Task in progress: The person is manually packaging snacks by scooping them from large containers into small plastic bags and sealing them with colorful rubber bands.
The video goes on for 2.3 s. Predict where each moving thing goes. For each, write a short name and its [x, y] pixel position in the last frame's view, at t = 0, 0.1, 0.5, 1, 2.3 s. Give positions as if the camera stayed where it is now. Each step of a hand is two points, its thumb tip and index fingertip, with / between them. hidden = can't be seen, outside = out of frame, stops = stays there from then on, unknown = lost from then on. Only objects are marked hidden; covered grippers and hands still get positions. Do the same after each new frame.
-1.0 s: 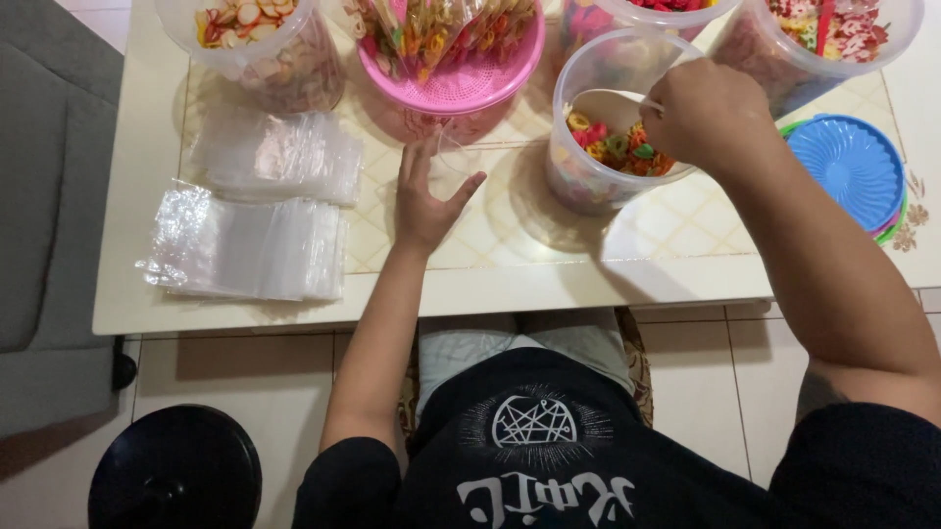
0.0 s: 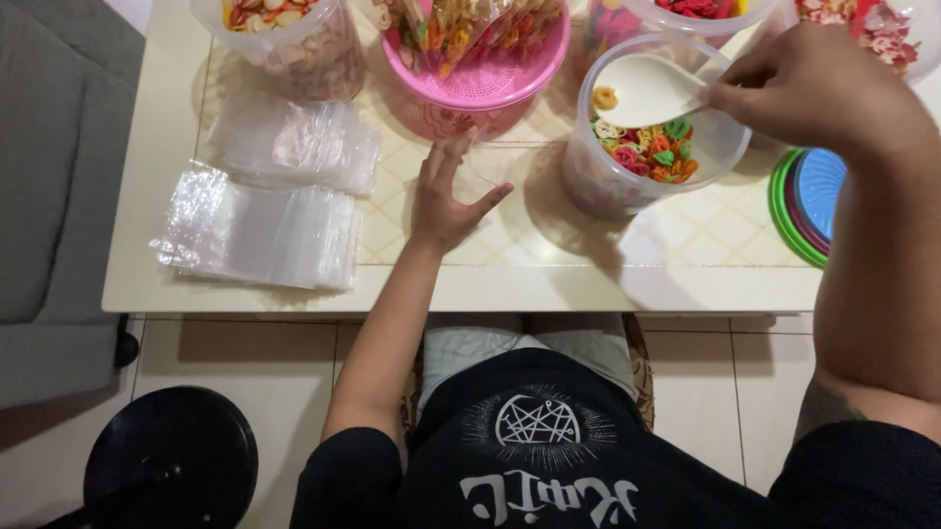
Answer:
white plastic scoop: [654, 91] [647, 75] [551, 100] [655, 111] [552, 115]
right hand: [712, 96]/[726, 108] [707, 82]/[719, 87] [612, 100]/[628, 114] [696, 110]/[708, 104] [606, 108]/[604, 113]

